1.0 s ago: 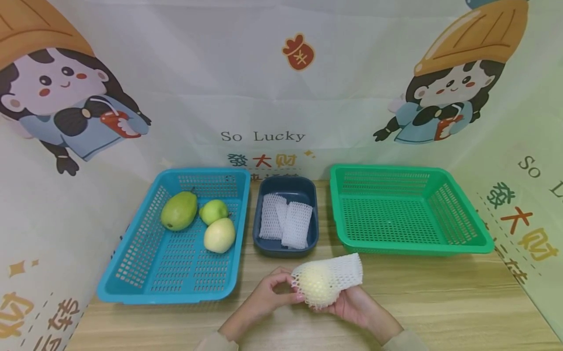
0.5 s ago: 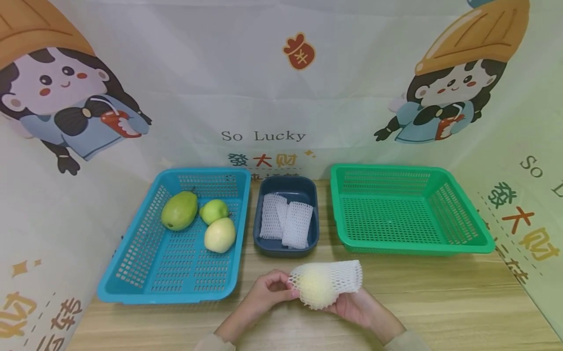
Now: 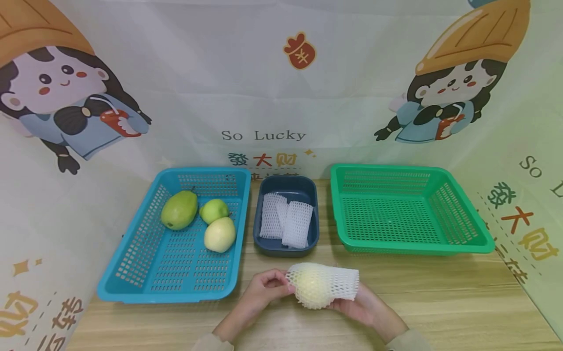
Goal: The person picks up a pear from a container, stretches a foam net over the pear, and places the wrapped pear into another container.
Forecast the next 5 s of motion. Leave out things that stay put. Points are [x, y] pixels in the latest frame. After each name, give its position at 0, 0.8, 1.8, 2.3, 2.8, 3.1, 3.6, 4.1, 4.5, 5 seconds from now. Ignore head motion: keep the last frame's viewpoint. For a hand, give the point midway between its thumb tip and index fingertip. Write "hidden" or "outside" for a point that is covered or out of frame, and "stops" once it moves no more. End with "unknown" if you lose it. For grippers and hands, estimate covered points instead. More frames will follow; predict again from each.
pale yellow pear: [312, 287] [310, 280] [311, 282] [315, 282] [313, 278] [313, 274] [310, 280] [310, 288] stops
white foam net: [323, 285] [316, 275] [317, 275] [320, 276] [319, 273] [313, 274] [309, 280] [310, 288] [309, 290] [306, 290]
right hand: [319, 263] [315, 276] [314, 276] [314, 259] [316, 256] [304, 264] [313, 259] [311, 275] [309, 276] [301, 280]

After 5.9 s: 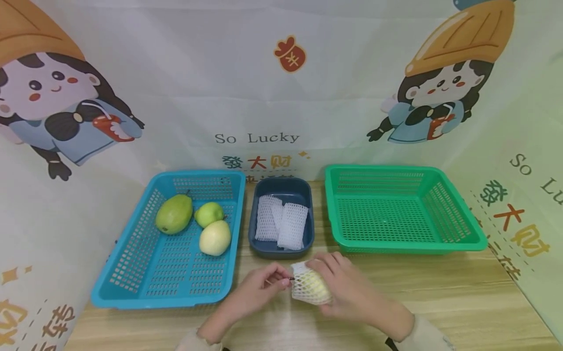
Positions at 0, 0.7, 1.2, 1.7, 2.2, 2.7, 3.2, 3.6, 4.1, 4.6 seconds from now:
pale yellow pear: [317, 285] [354, 236] [368, 212] [362, 214] [360, 216] [353, 220] [357, 222] [361, 224] [375, 232] [375, 232]
white foam net: [312, 284] [349, 235] [365, 211] [360, 214] [360, 217] [354, 221] [357, 223] [364, 225] [374, 231] [374, 231]
left hand: [284, 273] [252, 259] [238, 264] [239, 268] stops
right hand: [305, 275] [338, 232] [352, 209] [349, 209] [347, 212] [343, 217] [344, 218] [342, 216] [340, 210] [338, 211]

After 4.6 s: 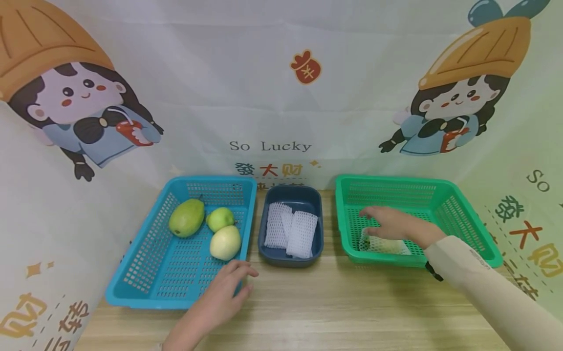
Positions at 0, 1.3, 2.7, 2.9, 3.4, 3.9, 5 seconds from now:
pale yellow pear: [225, 243] [225, 243] [225, 243] [225, 243] [224, 242] [226, 242] [225, 223]
left hand: [251, 272] [246, 261] [226, 221] [228, 225] [228, 231] [230, 233] [229, 214]
right hand: [348, 220] [342, 249] stops

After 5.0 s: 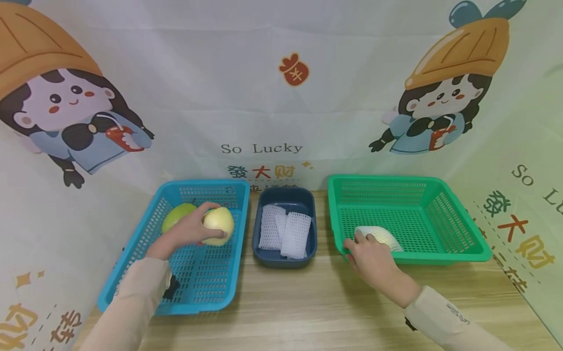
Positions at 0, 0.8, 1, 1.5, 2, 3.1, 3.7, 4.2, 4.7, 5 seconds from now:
pale yellow pear: [218, 226] [277, 264] [287, 280] [295, 304] [297, 306] [291, 305] stops
left hand: [222, 217] [278, 257] [286, 273] [293, 299] [295, 299] [293, 290] [294, 272] [279, 254] stops

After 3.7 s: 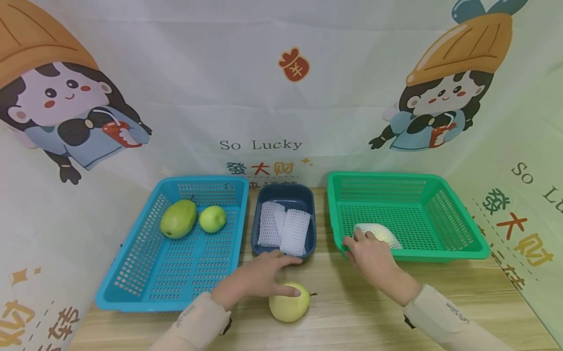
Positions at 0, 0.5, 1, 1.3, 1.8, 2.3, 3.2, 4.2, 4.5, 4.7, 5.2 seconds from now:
white foam net: [295, 232] [295, 232] [295, 232] [295, 232] [295, 232] [295, 232] [294, 229] [296, 228] [299, 222] [302, 219] [306, 225]
left hand: [293, 269] [278, 251] stops
right hand: [336, 244] [336, 244] [336, 245] [334, 244] [311, 230] [285, 228] [276, 237] [287, 226] [292, 218] [296, 215] [307, 213]

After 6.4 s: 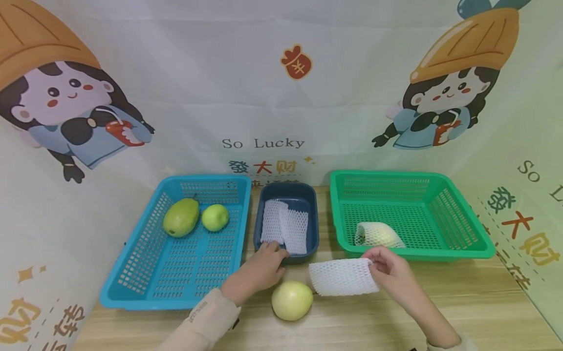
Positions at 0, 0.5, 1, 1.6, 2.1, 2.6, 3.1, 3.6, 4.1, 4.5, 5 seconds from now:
pale yellow pear: [292, 300] [292, 300] [292, 300] [292, 300] [301, 299] [295, 298] [295, 299] [300, 302] [302, 305] [307, 308] [308, 309]
white foam net: [344, 277] [351, 288] [360, 288] [357, 287] [337, 291] [348, 290] [343, 288] [343, 278] [344, 280] [343, 280] [350, 281]
left hand: [279, 255] [279, 256] [281, 258] [312, 279] [312, 281] [292, 287] [282, 289] [288, 292] [291, 297] [295, 300] [298, 300]
right hand: [352, 256] [358, 265] [361, 266] [345, 268] [329, 274] [315, 279] [316, 280] [315, 277] [321, 280] stops

